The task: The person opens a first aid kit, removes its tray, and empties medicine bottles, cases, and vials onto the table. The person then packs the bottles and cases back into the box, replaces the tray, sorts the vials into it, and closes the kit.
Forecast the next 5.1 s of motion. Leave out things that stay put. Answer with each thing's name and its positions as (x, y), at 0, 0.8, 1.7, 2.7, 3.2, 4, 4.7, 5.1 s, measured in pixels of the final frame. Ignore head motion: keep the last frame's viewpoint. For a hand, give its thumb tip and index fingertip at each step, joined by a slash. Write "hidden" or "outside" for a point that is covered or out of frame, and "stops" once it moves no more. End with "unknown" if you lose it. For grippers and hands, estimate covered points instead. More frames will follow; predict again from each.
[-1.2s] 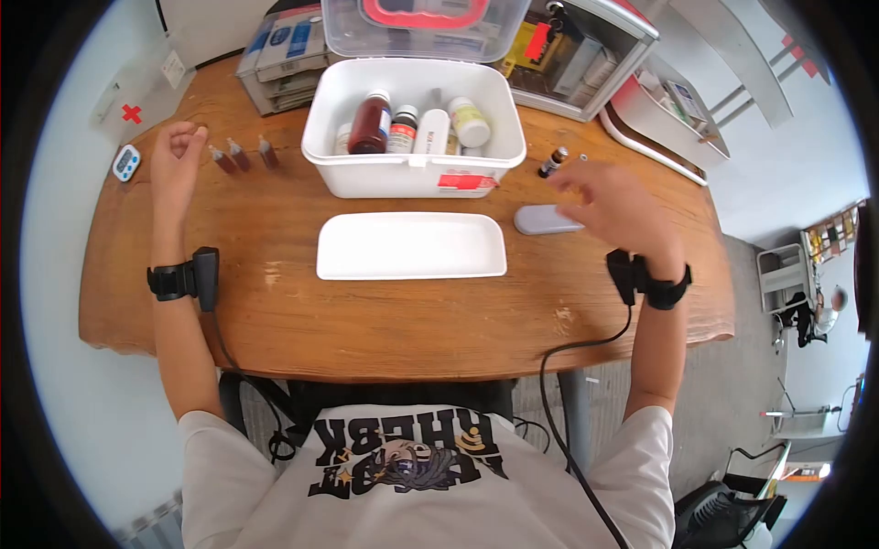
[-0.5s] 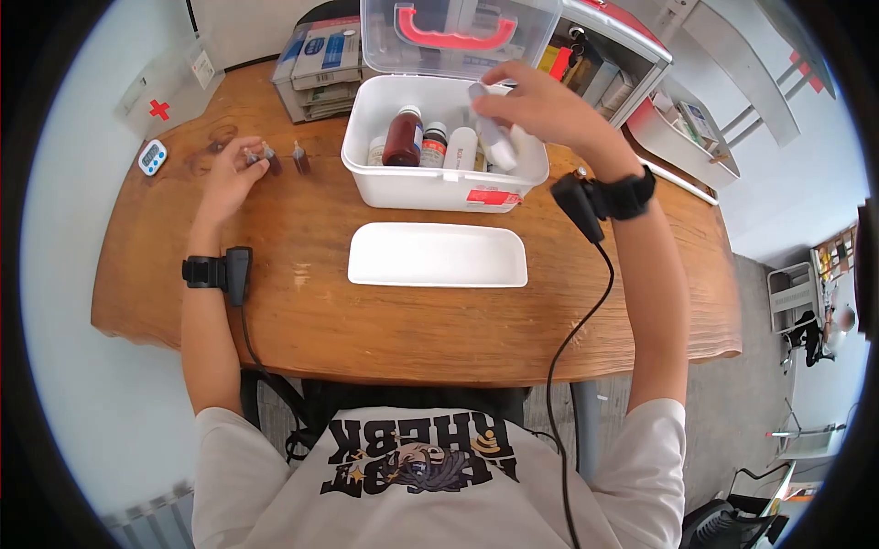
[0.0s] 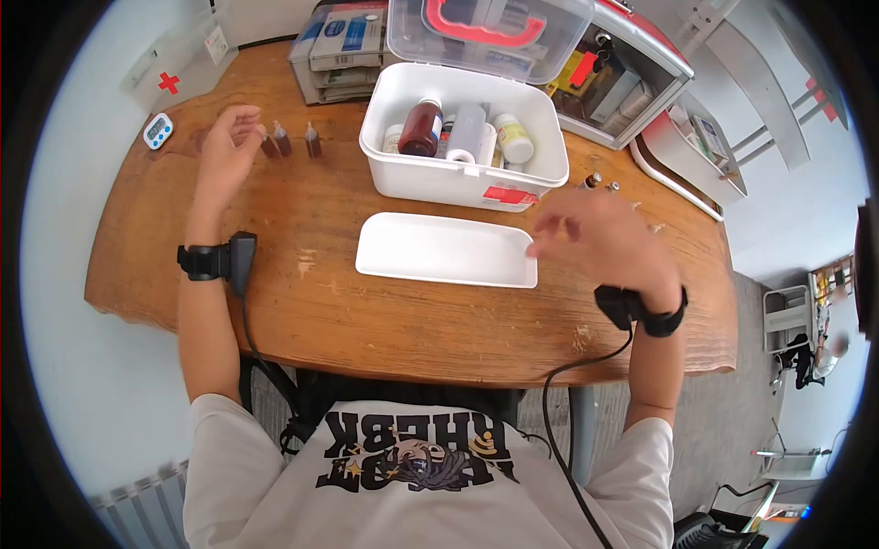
white plastic tray: (446, 250) (487, 78) (472, 93) stops
small reddish-brown dropper vial: (269, 145) hidden hidden (272, 76) (318, 75) (398, 82) stops
small reddish-brown dropper vial: (283, 140) (283, 140) (283, 140) (283, 140) hidden hidden (321, 114) (432, 49)
small dark bottle with green label: (611, 188) (611, 188) hidden (626, 136) (555, 97) (532, 103) stops
small dark bottle with blue-white label: (591, 183) (591, 183) (591, 183) (591, 183) (591, 185) (591, 188) (546, 101) (540, 103)
left hand: (262, 129)/(258, 111) (401, 94)/(404, 84) (361, 83)/(365, 49) (281, 76)/(271, 55) (415, 71)/(427, 54) (298, 133)/(313, 104) (320, 105)/(320, 85) (439, 66)/(433, 58)
right hand: (538, 244)/(542, 228) (558, 121)/(566, 113) (576, 134)/(580, 104) (641, 125)/(651, 115) (533, 95)/(537, 85) (592, 186)/(593, 167) (548, 76)/(544, 69) (535, 101)/(528, 85)

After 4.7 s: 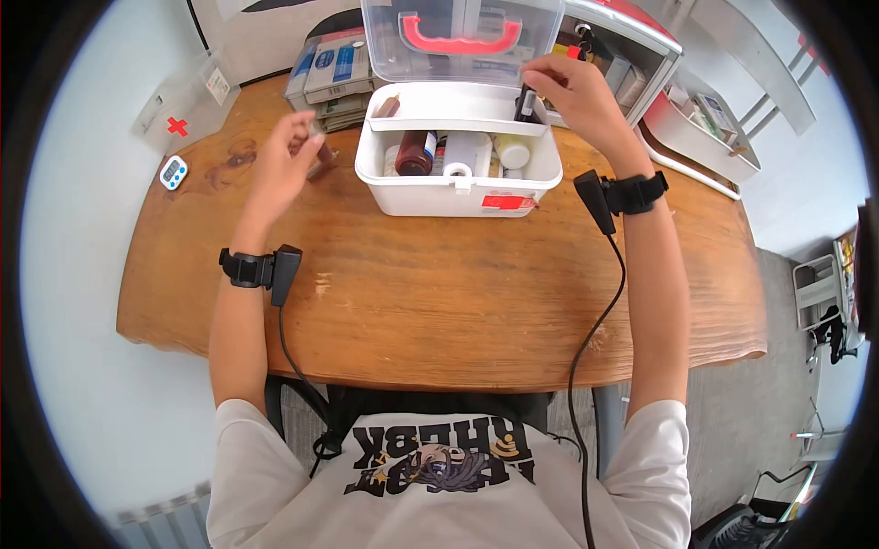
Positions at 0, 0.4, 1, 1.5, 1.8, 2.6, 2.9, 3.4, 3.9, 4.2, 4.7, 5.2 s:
translucent first aid kit lid with red handle: (461, 36) (461, 36) (461, 36) (461, 36) (461, 36) (461, 36) (461, 36) (461, 36) (461, 36) (461, 36) (460, 29) (460, 121)
small reddish-brown dropper vial: (320, 145) (410, 70) (419, 105) (405, 106) (405, 106) (405, 106) (405, 106) (405, 106) (405, 106) (405, 106) (405, 106) hidden
small reddish-brown dropper vial: (321, 169) (321, 169) (321, 169) (321, 169) (323, 162) (409, 104) (438, 105) (419, 106) (420, 107) (420, 107) (420, 107) hidden
small reddish-brown dropper vial: (658, 221) (658, 221) (658, 221) (660, 220) (675, 178) (491, 108) (494, 108) (494, 108) (494, 108) (494, 108) (494, 108) hidden
small reddish-brown dropper vial: (629, 203) (629, 203) (629, 203) (629, 203) (629, 203) (629, 203) (629, 203) (632, 199) (485, 90) (460, 108) (471, 109) hidden
left hand: (318, 137)/(316, 118) (419, 86)/(414, 79) (412, 104)/(414, 106) (382, 95)/(384, 95) (320, 163)/(307, 149) (409, 87)/(424, 67) (435, 105)/(433, 94) (423, 99)/(423, 98) (358, 49)/(355, 44) (367, 38)/(360, 32) (363, 15)/(369, 9) (335, 73)/(336, 54)
right hand: (527, 77)/(525, 71) (521, 105)/(513, 89) (662, 167)/(662, 152) (665, 221)/(668, 200) (679, 181)/(679, 175) (491, 92)/(487, 74) (608, 138)/(611, 123) (630, 201)/(635, 195) (491, 79)/(492, 74) (445, 88)/(449, 85) (533, 56)/(536, 52) (611, 112)/(588, 92)

